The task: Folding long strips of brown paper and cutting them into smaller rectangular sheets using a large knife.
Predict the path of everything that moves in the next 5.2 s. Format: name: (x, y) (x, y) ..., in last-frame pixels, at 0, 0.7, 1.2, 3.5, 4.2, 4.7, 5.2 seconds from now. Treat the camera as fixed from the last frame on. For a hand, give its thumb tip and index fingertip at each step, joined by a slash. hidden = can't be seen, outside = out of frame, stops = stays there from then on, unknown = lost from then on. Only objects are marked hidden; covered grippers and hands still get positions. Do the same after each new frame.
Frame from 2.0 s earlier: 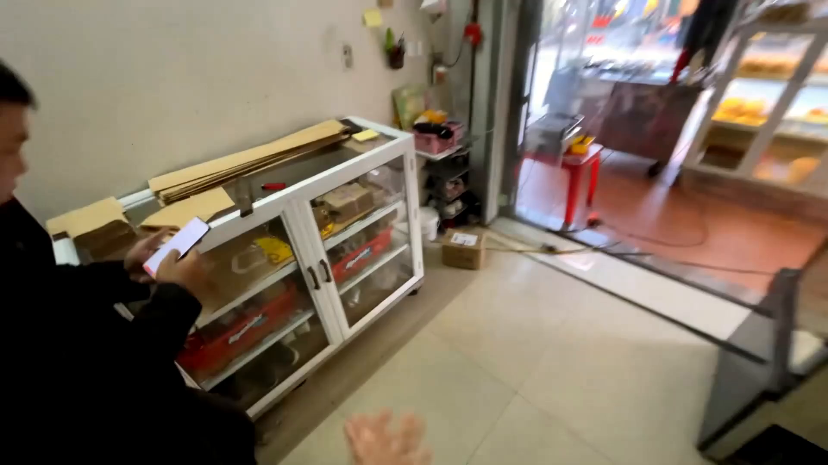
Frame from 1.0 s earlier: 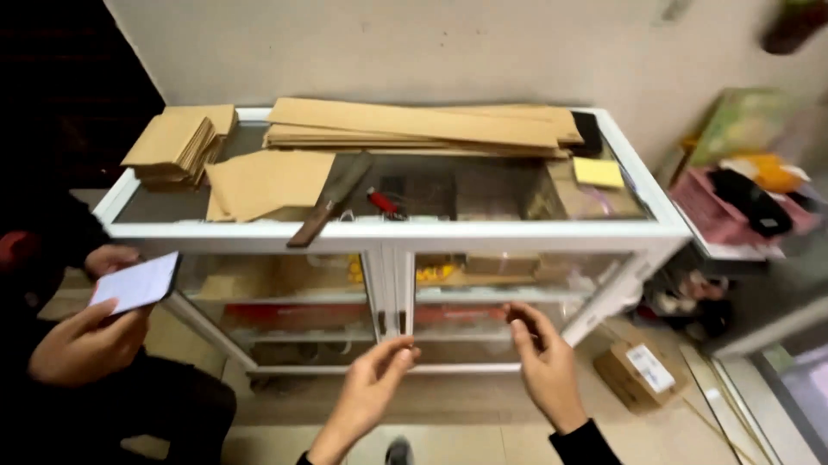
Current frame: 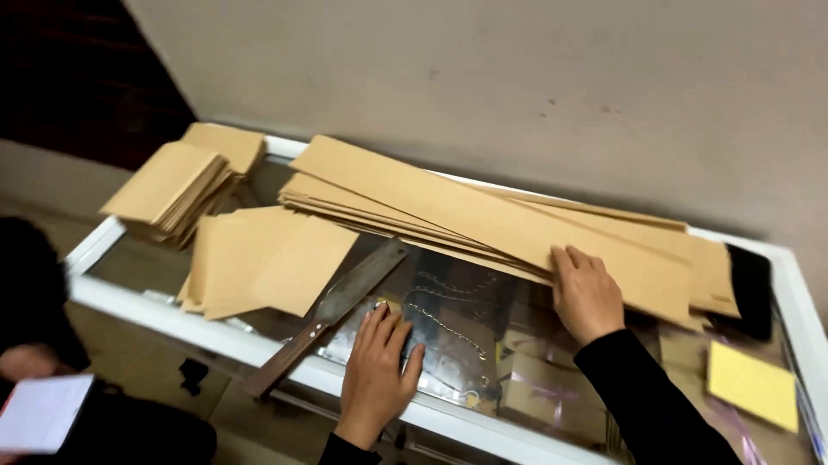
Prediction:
brown paper strip: hidden hidden hidden (480, 318) (501, 355) stops
left hand: (422, 348)/(410, 322) (420, 344)/(407, 323) (421, 345)/(409, 323) (272, 240)/(244, 255) (595, 422)/(588, 371) (593, 419)/(595, 383) (597, 420)/(593, 390)
right hand: (558, 280)/(556, 252) (564, 280)/(562, 281) (554, 271)/(571, 274) (742, 448)/(738, 404) (617, 394)/(614, 401) (615, 393)/(630, 408) (617, 398)/(625, 412)

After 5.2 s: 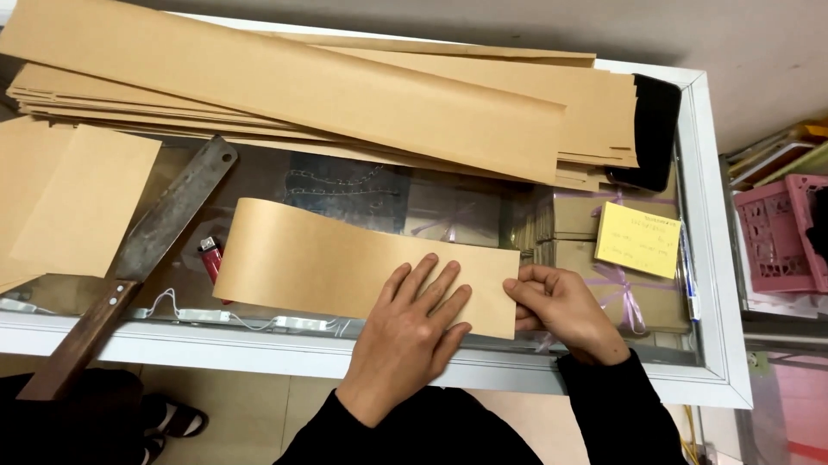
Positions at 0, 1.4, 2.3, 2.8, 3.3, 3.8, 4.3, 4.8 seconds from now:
brown paper strip: (369, 270) (368, 270) (370, 272) (374, 271) (487, 288) stops
left hand: (469, 324)/(468, 289) (469, 325)/(468, 290) (467, 325)/(470, 291) (470, 328)/(471, 284) (471, 332)/(476, 282) (407, 312)/(410, 261) (365, 295)/(363, 242) (358, 292)/(362, 242)
right hand: (503, 281)/(511, 294) (504, 282)/(510, 288) (502, 284)/(508, 290) (504, 283)/(513, 292) (606, 295)/(625, 316) (608, 296)/(623, 317) (612, 297)/(611, 312) (612, 296)/(615, 317)

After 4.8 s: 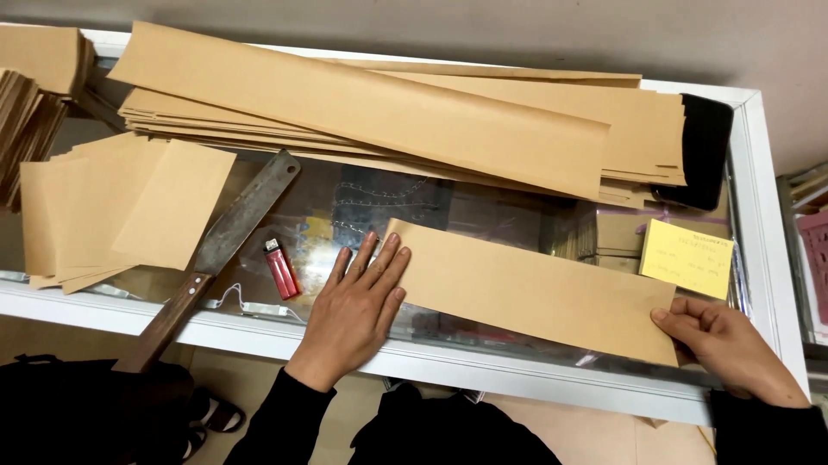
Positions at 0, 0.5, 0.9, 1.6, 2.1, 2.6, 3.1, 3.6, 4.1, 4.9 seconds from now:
red lighter: (282, 269) (282, 269) (282, 269) (282, 269) (282, 269) (302, 262) (359, 258) (369, 217) (368, 222) (351, 273)
brown paper strip: (530, 293) (529, 292) (517, 287) (493, 295) (500, 294) (508, 293) stops
left hand: (403, 292)/(407, 246) (391, 288)/(401, 248) (389, 288)/(397, 247) (381, 288)/(388, 247) (348, 273)/(342, 238) (305, 273)/(291, 245) (360, 256)/(365, 244) (369, 214)/(373, 202) (363, 227)/(369, 209) (351, 283)/(358, 258)
right hand: (654, 313)/(657, 335) (658, 313)/(674, 341) (651, 312)/(668, 334) (377, 289)/(393, 256) (380, 285)/(393, 265) (371, 304)/(384, 265) (370, 307)/(382, 266) (370, 308)/(385, 266) (370, 305)/(387, 267) (382, 308)/(388, 268)

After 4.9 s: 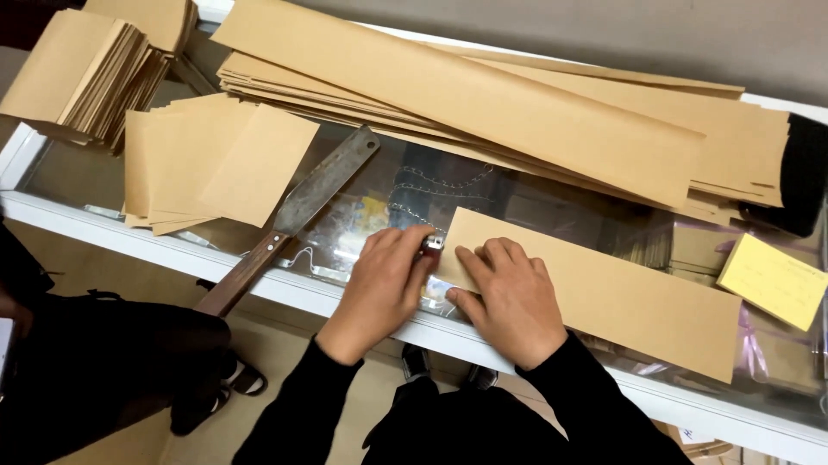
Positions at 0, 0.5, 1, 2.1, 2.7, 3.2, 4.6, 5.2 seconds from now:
large knife with wooden handle: (290, 221) (290, 221) (290, 221) (290, 221) (286, 222) (336, 257) (412, 260) (424, 252)
red lighter: (426, 254) (391, 255) (385, 247) (377, 245) stops
brown paper strip: (587, 294) (582, 292) (577, 310) (508, 331) (522, 292) (578, 307) (560, 320) (541, 320)
left hand: (429, 264)/(439, 240) (395, 271)/(392, 228) (445, 274)/(430, 241) (403, 278)/(404, 288) (292, 246)/(261, 211) (329, 290)/(311, 256) (412, 290)/(389, 252) (421, 281)/(394, 247)
right hand: (454, 293)/(460, 255) (515, 275)/(529, 224) (501, 297)/(536, 241) (489, 316)/(494, 324) (522, 262)/(509, 274) (574, 260)/(560, 273) (549, 271)/(541, 283) (530, 280)/(519, 288)

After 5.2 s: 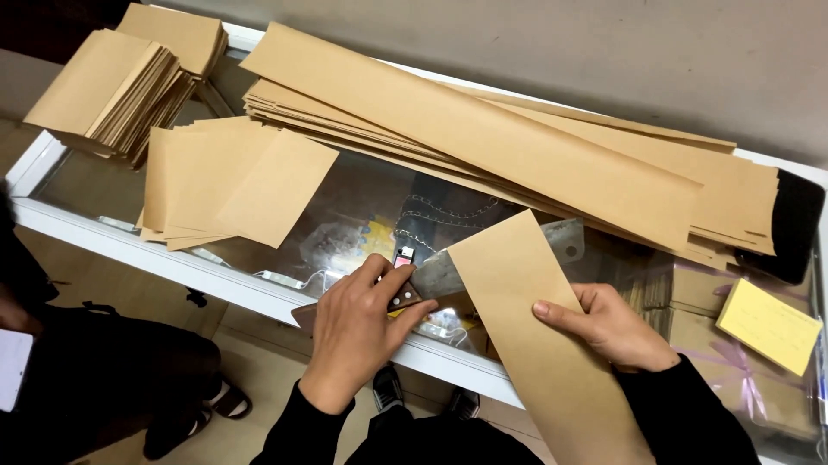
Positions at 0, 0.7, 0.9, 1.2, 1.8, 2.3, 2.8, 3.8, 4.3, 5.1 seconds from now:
large knife with wooden handle: (437, 276) (417, 285) (428, 277) (398, 283) (419, 281) (382, 289) (416, 287) (306, 250) (300, 262) (300, 262)
brown paper strip: (546, 349) (549, 341) (532, 340) (546, 338) (520, 339) (541, 342) (527, 346) (593, 290) (584, 263) (423, 275)
left hand: (434, 304)/(409, 270) (411, 315)/(391, 278) (427, 308)/(404, 272) (392, 316)/(373, 279) (417, 311)/(397, 268) (375, 320)/(352, 282) (413, 314)/(395, 268) (316, 273)/(285, 251) (428, 290)/(427, 262) (340, 231)/(331, 235)
right hand: (536, 309)/(524, 317) (535, 305)/(523, 313) (520, 310)/(511, 319) (536, 309)/(528, 321) (509, 317)/(500, 325) (525, 320)/(526, 336) (511, 330)/(509, 340) (553, 228)/(541, 211) (575, 216)/(580, 230) (529, 279)/(466, 298)

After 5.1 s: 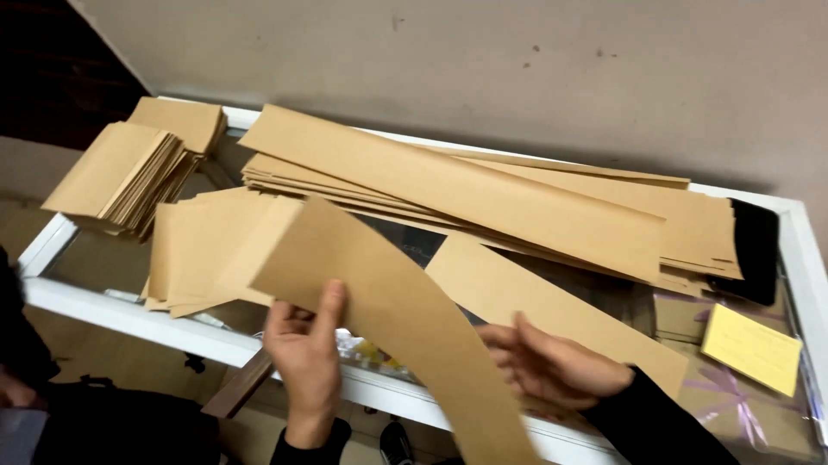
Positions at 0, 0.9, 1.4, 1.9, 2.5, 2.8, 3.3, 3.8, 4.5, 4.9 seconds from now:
brown paper strip: (417, 323) (481, 324) (485, 338) (495, 339) (491, 343) (491, 342) (490, 346) (488, 345) (478, 340) (481, 342)
left hand: (337, 287)/(329, 292) (474, 362)/(480, 311) (528, 390)/(517, 339) (466, 355)/(455, 304) (444, 349)/(443, 307) (445, 349)/(444, 307) (443, 351)/(441, 310) (441, 353)/(439, 314) (384, 328)/(376, 300) (376, 331)/(370, 310)
right hand: (515, 319)/(460, 342) (546, 343)/(548, 360) (544, 337)/(539, 357) (542, 347)/(553, 364) (544, 349)/(555, 368) (544, 350)/(555, 367) (544, 352)/(555, 367) (556, 336)/(568, 352) (429, 357)/(437, 324) (423, 363)/(430, 331)

